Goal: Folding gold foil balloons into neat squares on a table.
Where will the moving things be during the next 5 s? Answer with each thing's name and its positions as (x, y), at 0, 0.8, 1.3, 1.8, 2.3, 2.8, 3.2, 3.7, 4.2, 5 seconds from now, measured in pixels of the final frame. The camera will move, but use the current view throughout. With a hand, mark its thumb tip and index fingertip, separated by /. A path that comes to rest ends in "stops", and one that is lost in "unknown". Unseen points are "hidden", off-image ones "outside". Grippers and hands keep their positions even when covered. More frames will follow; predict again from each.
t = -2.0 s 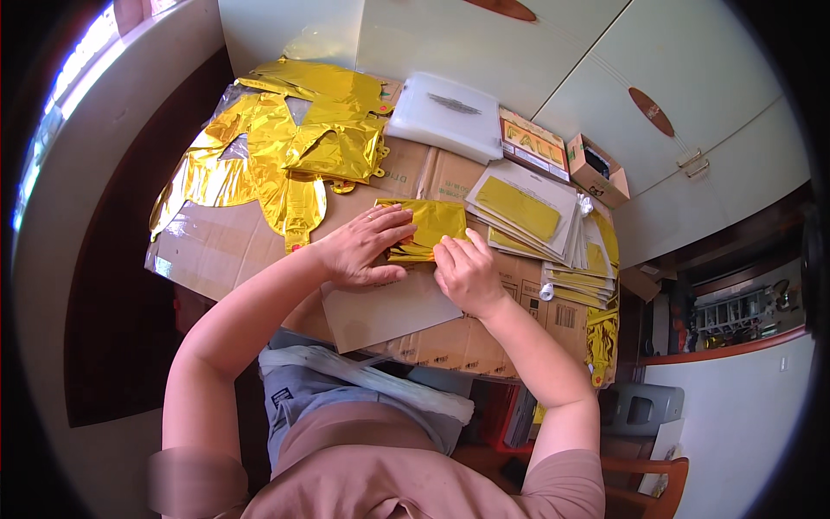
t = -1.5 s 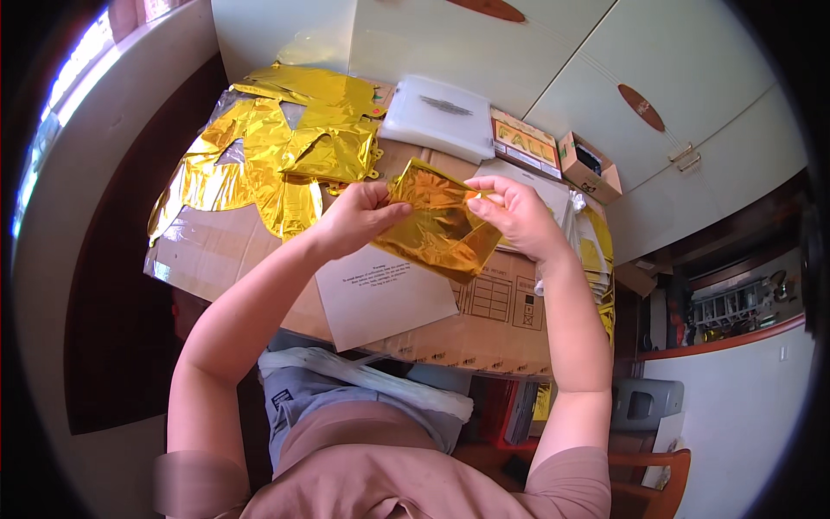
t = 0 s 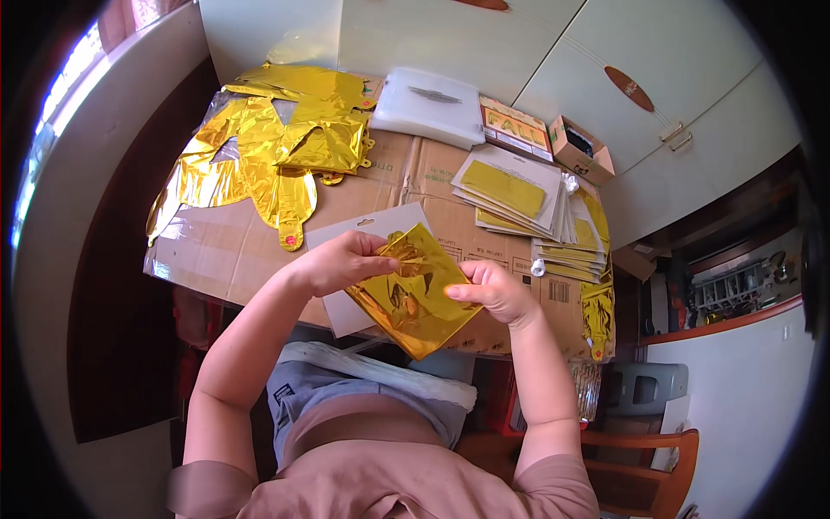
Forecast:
gold foil balloon bundle: (416, 289) (416, 277) (411, 286) (417, 290) (413, 297) (425, 303) (418, 284) (406, 256) (415, 253) (449, 292)
left hand: (398, 261)/(404, 268) (393, 280)/(406, 261) (386, 290)/(401, 270) (387, 262)/(406, 263) (385, 250)/(403, 254) (384, 247)/(400, 259) (366, 242)/(379, 248) (339, 233)/(348, 233) (341, 250)/(368, 244) (387, 300)/(410, 289)
right hand: (449, 291)/(434, 281) (439, 298)/(436, 281) (429, 313)/(428, 301) (446, 290)/(438, 276) (443, 293)/(436, 292) (455, 284)/(444, 280) (446, 266)/(432, 257) (445, 259)/(437, 236) (464, 253)/(460, 227) (504, 290)/(502, 283)

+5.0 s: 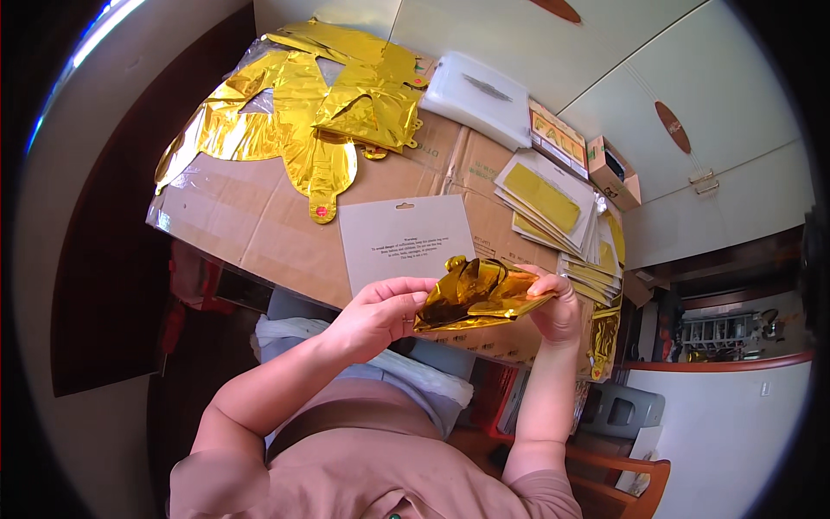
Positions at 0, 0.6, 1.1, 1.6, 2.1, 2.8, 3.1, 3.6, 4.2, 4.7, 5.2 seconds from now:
gold foil balloon bundle: (482, 295) (494, 317) (483, 295) (454, 264) (443, 232) (435, 224) (435, 221) (441, 236) (439, 247) stops
left hand: (421, 294)/(444, 285) (430, 342)/(457, 295) (433, 306)/(451, 283) (415, 214)/(423, 207) (418, 186)/(425, 172) (421, 166)/(416, 168) (424, 164)/(419, 168) (425, 143)/(420, 146) (411, 239)/(421, 222) (408, 252)/(419, 234) (409, 254)/(423, 234)
right hand: (534, 301)/(534, 294) (550, 297)/(543, 310) (533, 300)/(533, 295) (506, 323)/(490, 312) (478, 283)/(488, 244) (440, 215)/(457, 189) (444, 227)/(449, 215) (460, 370)/(458, 362) (480, 280)/(475, 265) (461, 244)/(445, 218) (462, 248)/(457, 236)

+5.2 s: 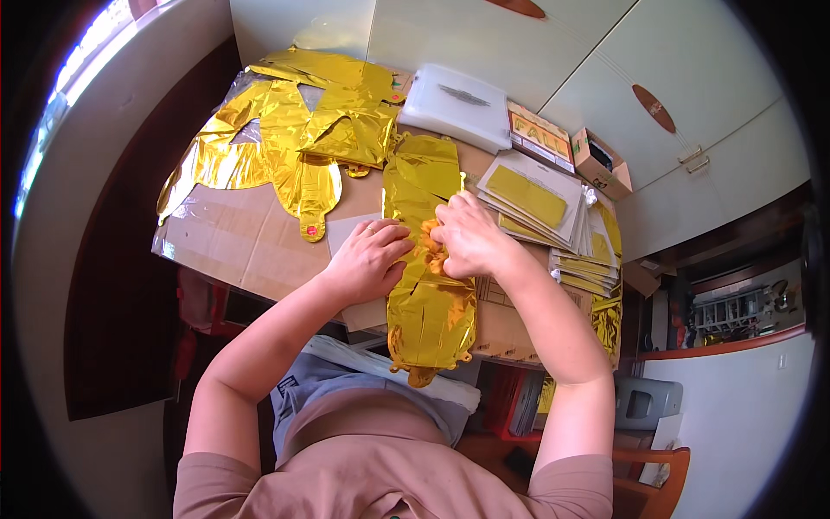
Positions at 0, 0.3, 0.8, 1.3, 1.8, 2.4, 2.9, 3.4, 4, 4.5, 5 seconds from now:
left hand: (400, 264)/(411, 243) (401, 264)/(412, 244) (400, 263)/(410, 244) (399, 261)/(409, 244) (399, 261)/(410, 243) (413, 283)/(440, 252) (353, 263)/(359, 260) (327, 266)/(335, 263) (335, 264)/(344, 260) (313, 254)/(332, 254) (393, 251)/(395, 233)
right hand: (451, 254)/(446, 243) (471, 278)/(459, 267) (536, 328)/(515, 313) (572, 312)/(556, 296) (492, 292)/(491, 274) (481, 299)/(480, 280) stops

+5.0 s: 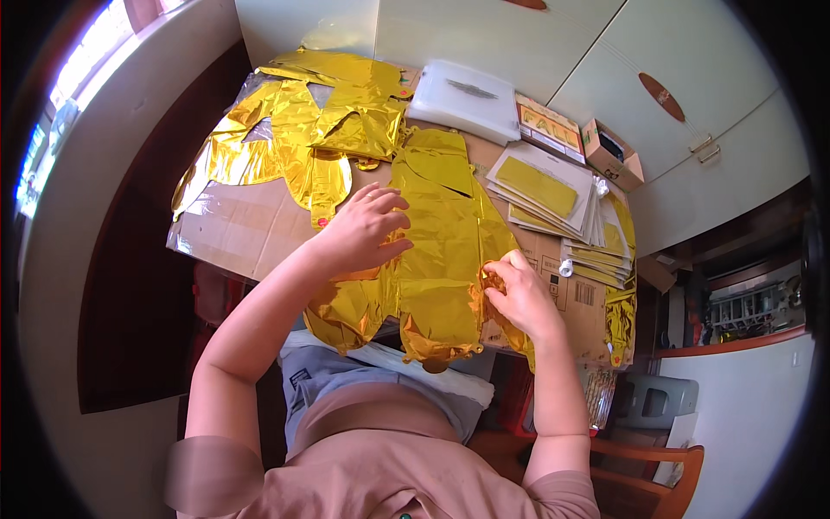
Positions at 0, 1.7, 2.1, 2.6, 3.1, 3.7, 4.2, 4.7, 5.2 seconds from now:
gold foil balloon bundle: (436, 243) (439, 242) (441, 243) (438, 241) (441, 245) (443, 246) (446, 248) (454, 251) (448, 247)
left hand: (403, 241)/(404, 224) (405, 251)/(409, 229) (407, 249)/(409, 230) (407, 250)/(411, 227) (402, 245)/(410, 228) (394, 221)/(398, 215) (383, 201)/(392, 201) (382, 201)/(390, 200) (402, 228)/(408, 211)
right hand: (490, 289)/(490, 268) (498, 161)/(496, 165) (514, 167)/(509, 166) (499, 159)/(501, 164) (507, 168)/(505, 168) (512, 167)/(509, 171) (512, 164)/(511, 166) (540, 176)/(539, 179) (519, 167)/(515, 168)

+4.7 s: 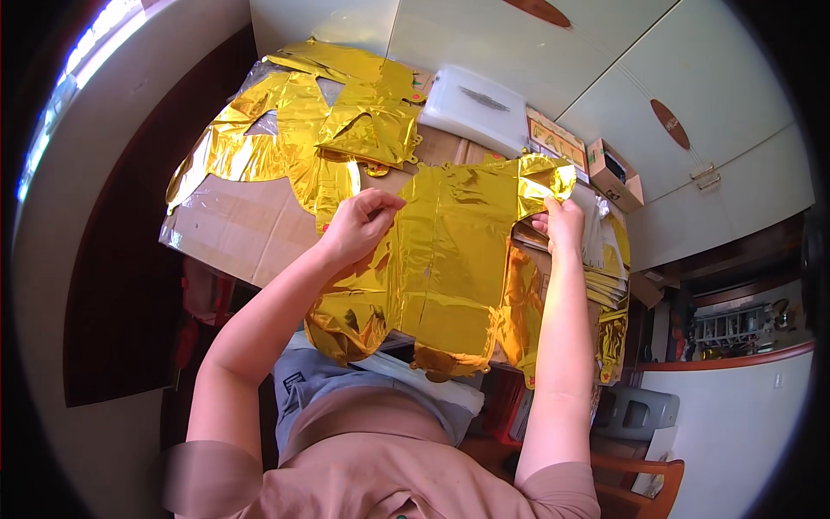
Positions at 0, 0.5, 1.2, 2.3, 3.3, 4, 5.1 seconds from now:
gold foil balloon bundle: (454, 262) (451, 260) (442, 259) (435, 258) (436, 256) (439, 258) (449, 261)
left hand: (389, 209)/(396, 209) (409, 239)/(415, 222) (409, 241)/(414, 223) (383, 223)/(386, 208) (407, 292)/(412, 271) (411, 294)/(417, 270) (412, 290)/(419, 270)
right hand: (546, 194)/(544, 197) (526, 184)/(521, 183) (518, 185)/(514, 184) (511, 185)/(508, 184) (509, 186)/(505, 187) (517, 189)/(514, 192) (529, 198)/(527, 202)

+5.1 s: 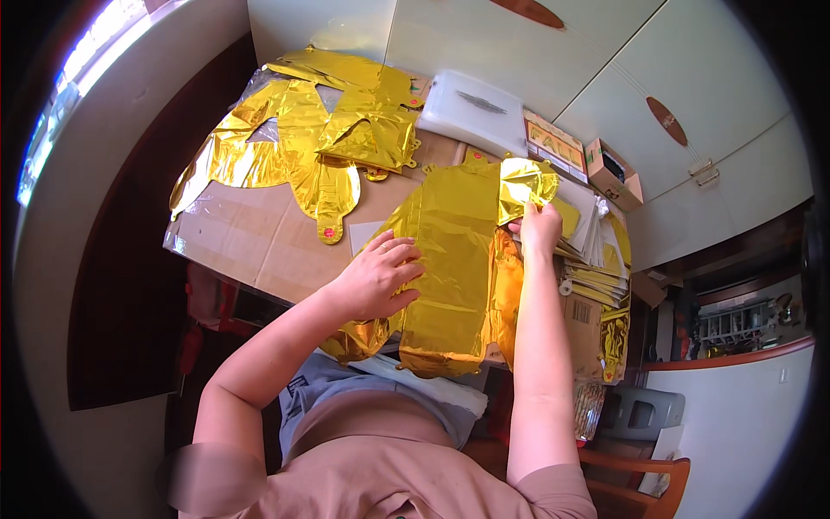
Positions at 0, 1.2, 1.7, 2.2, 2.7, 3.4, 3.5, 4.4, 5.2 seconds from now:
left hand: (413, 292)/(419, 272) (301, 330)/(292, 317) (406, 354)/(404, 344) (399, 292)/(403, 254) (408, 285)/(421, 252) (411, 308)/(419, 253) (412, 308)/(419, 253) (413, 266)/(423, 219) (412, 264)/(424, 220)
right hand: (528, 199)/(526, 203) (451, 275)/(451, 258) (451, 274)/(451, 254) (449, 274)/(452, 259) (452, 272)/(449, 257) (440, 278)/(447, 250) (437, 284)/(444, 252) (474, 263)/(482, 246) (479, 252)/(483, 237)

